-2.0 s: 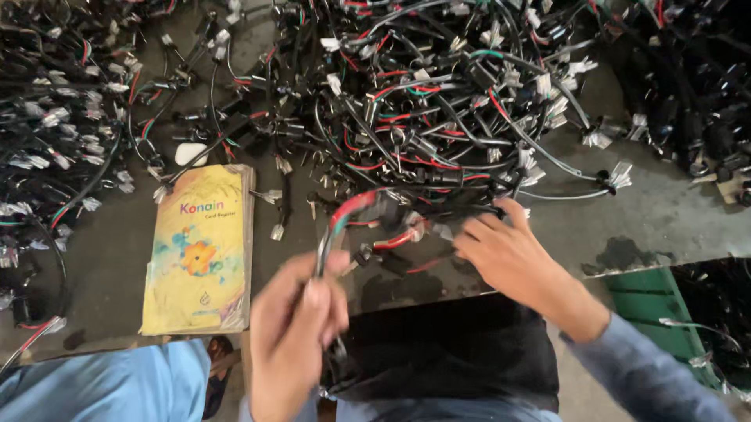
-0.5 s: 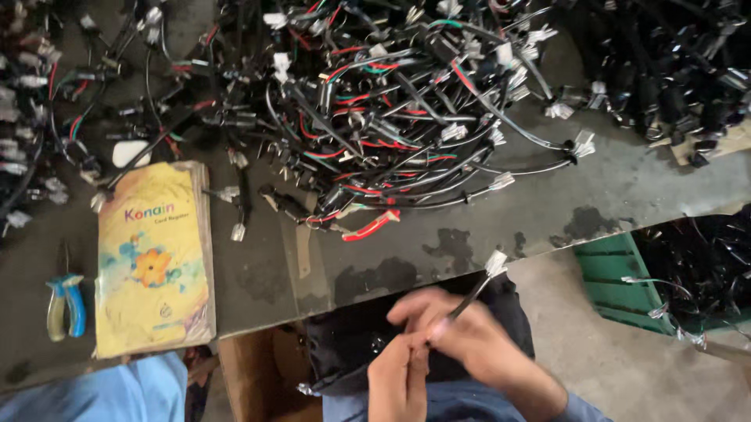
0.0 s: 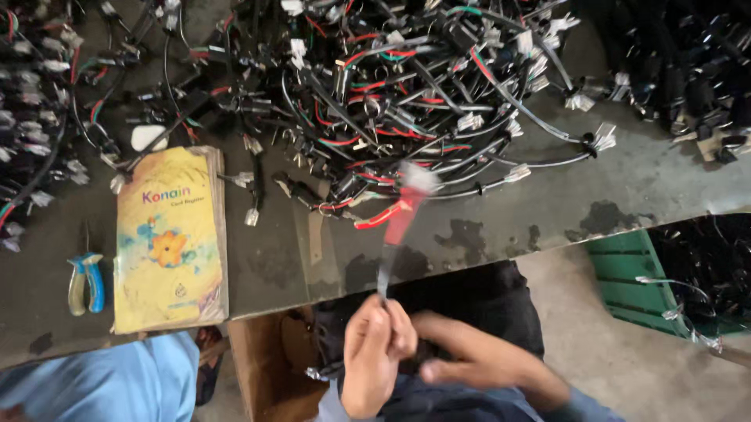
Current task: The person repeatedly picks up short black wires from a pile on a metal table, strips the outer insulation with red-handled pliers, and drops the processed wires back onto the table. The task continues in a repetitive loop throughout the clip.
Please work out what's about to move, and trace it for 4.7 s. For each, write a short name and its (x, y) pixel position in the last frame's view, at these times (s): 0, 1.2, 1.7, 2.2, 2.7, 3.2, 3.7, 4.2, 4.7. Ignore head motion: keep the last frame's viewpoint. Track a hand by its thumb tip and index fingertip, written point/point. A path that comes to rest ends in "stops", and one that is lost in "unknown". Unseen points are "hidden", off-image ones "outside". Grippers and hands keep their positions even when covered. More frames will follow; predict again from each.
red-handled pliers: (387, 209) (387, 209) (387, 209) (387, 209) (387, 209) (387, 209) (384, 221) (423, 329) (426, 321)
black switch cable with white connectors: (383, 287) (409, 264) (384, 266) (490, 216) (486, 232) (488, 232) (427, 212) (400, 250) (410, 241)
black cable with grommet and white plug: (452, 196) (452, 196) (452, 196) (452, 196) (452, 196) (431, 193) (446, 197) stops
left hand: (384, 315)/(402, 332) (408, 318)/(388, 286) (431, 346)/(437, 325) (379, 197)/(364, 156) (419, 254)/(401, 246) (380, 208)/(369, 186) (398, 234)/(378, 207) (433, 348)/(424, 327) (426, 336)/(416, 319)
right hand: (432, 340)/(417, 318) (417, 326)/(418, 300) (435, 343)/(439, 330) (477, 311)/(474, 290) (467, 310)/(467, 289) (464, 321)/(466, 299) (442, 307)/(442, 282) (457, 337)/(446, 304) (450, 317)/(446, 289)

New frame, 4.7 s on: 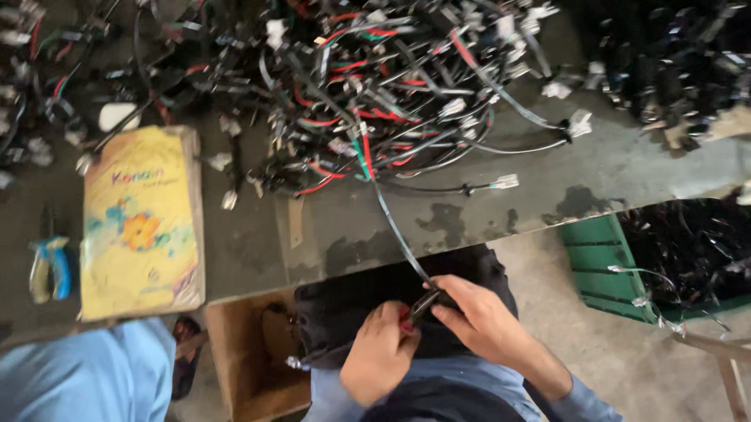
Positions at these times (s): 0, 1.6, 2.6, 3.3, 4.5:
red-handled pliers: (413, 314) (381, 270) (367, 198) stops
black switch cable with white connectors: (397, 234) (642, 173) hidden hidden hidden
black switch cable with white connectors: hidden hidden (469, 291) (356, 262) (358, 253)
left hand: (413, 330)/(403, 313) (388, 281)/(372, 267) (433, 333)/(428, 318) (361, 303)/(383, 304) (408, 325)/(395, 295)
right hand: (437, 310)/(433, 283) (593, 210)/(602, 194) (482, 249)/(457, 268) (410, 347)/(406, 328) (414, 339)/(407, 309)

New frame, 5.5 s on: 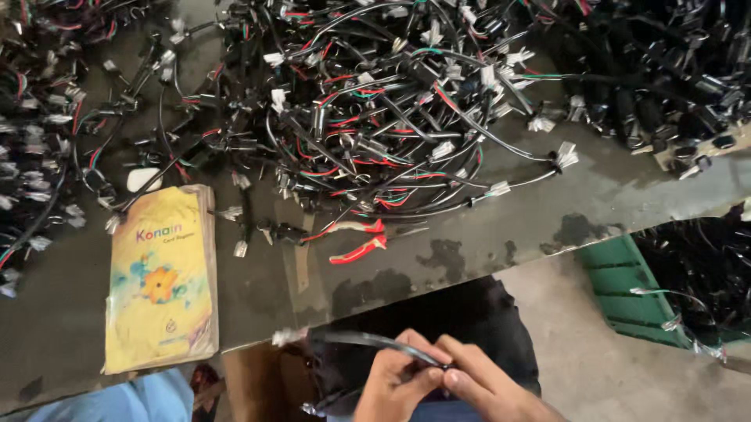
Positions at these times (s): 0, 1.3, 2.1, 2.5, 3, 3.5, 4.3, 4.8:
red-handled pliers: (371, 238) (423, 364) (422, 360) (422, 357) (424, 366) (397, 324) (370, 252) (370, 252)
black switch cable with white connectors: (373, 341) (405, 280) (376, 289) (373, 298) (355, 363) (598, 211) hidden hidden
black switch cable with white connectors: hidden (362, 210) (362, 210) (362, 210) (362, 210) (362, 210) (468, 332) (419, 318)
left hand: (447, 372)/(443, 352) (440, 381)/(429, 361) (426, 371)/(415, 358) (430, 365)/(416, 347) (429, 358)/(424, 342) (406, 328)/(388, 319) (451, 363)/(454, 355) (413, 349)/(420, 366)
right hand: (450, 373)/(435, 352) (463, 348)/(451, 323) (440, 350)/(434, 329) (441, 347)/(442, 318) (453, 390)/(446, 370) (571, 237)/(604, 221) (475, 313)/(463, 320) (444, 359)/(437, 349)

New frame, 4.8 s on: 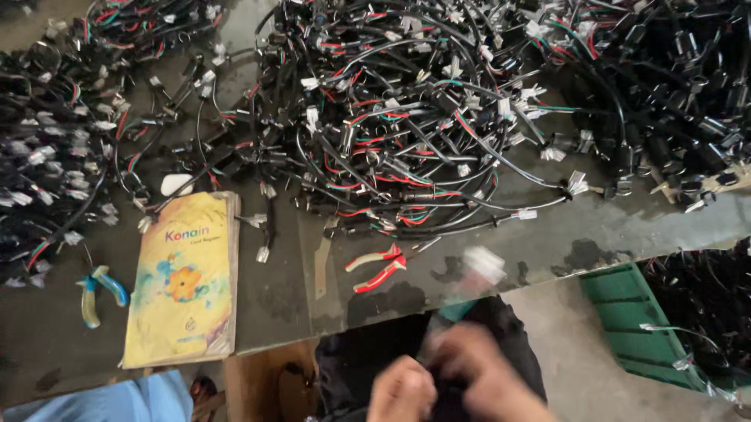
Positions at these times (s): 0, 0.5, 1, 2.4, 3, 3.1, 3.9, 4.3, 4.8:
red-handled pliers: (388, 260) (388, 260) (388, 260) (388, 260) (372, 317) (369, 294) (386, 357) (428, 372) (425, 385)
black switch cable with white connectors: (432, 340) (368, 320) (364, 332) (380, 364) (441, 280) (429, 271) (402, 300) (382, 323) (397, 312)
left hand: (424, 371)/(430, 390) (391, 353)/(398, 337) (424, 372)/(409, 349) (460, 408)/(462, 393) (375, 326)/(365, 305) (371, 317)/(360, 293) (395, 378)/(389, 366) (440, 387)/(430, 368) (431, 394)/(421, 385)
right hand: (455, 380)/(449, 371) (436, 390)/(427, 387) (436, 387)/(441, 361) (453, 403)/(448, 405) (472, 367)/(468, 340) (467, 374)/(460, 346) (447, 363)/(445, 340) (446, 384)/(431, 351) (450, 373)/(445, 349)

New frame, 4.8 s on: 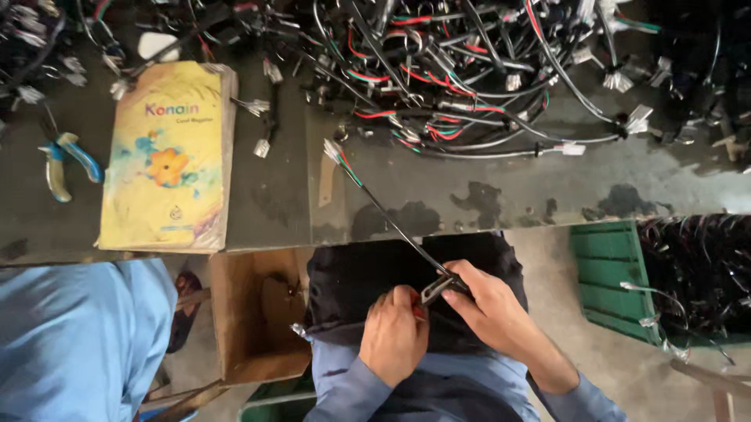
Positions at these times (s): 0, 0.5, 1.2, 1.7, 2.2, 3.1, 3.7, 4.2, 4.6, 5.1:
red-handled pliers: (422, 302) (428, 293) (423, 300) (398, 165) stops
black switch cable with long red and green leads: hidden hidden hidden hidden (440, 255) (306, 267) (348, 255) (365, 252) (343, 272) (370, 255)
left hand: (420, 311)/(412, 301) (432, 311)/(420, 292) (427, 317)/(415, 304) (406, 146)/(402, 111) (426, 294)/(441, 302) (354, 290)/(370, 294) (414, 308)/(404, 287) (425, 311)/(414, 285) (431, 311)/(435, 292) (412, 307)/(414, 273)
right hand: (446, 293)/(444, 271) (443, 290)/(450, 263) (435, 302)/(443, 278) (513, 271)/(558, 232) (479, 294)/(456, 269) (414, 326)/(419, 303) (424, 319)/(426, 289) (427, 319)/(428, 289) (430, 316)/(434, 296) (440, 333)/(429, 311)

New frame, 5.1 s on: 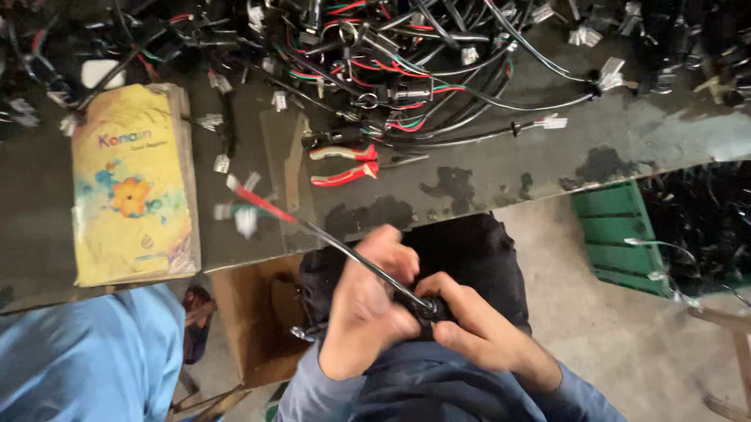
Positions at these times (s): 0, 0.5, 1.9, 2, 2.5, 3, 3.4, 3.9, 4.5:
red-handled pliers: (361, 163) (361, 163) (403, 296) (404, 297) (406, 290) (371, 263) (352, 183) stops
black switch cable with long red and green leads: (352, 254) (419, 183) (364, 225) (363, 226) (358, 238) (676, 113) hidden hidden hidden
black switch cable with red and green leads: hidden hidden hidden hidden hidden hidden hidden (322, 71) (311, 21)
left hand: (397, 305)/(398, 269) (402, 222)/(363, 159) (413, 305)/(400, 298) (412, 305)/(399, 296) (415, 305)/(405, 287) (380, 271)/(362, 259) (324, 94)/(334, 62) (316, 71)/(307, 50) (283, 64)/(274, 51)
right hand: (429, 328)/(419, 304) (447, 280)/(449, 252) (428, 279)/(424, 256) (431, 280)/(428, 253) (432, 293)/(438, 268) (589, 158)/(654, 134) (428, 238)/(434, 219) (435, 260)/(441, 237) (406, 131)/(413, 39)

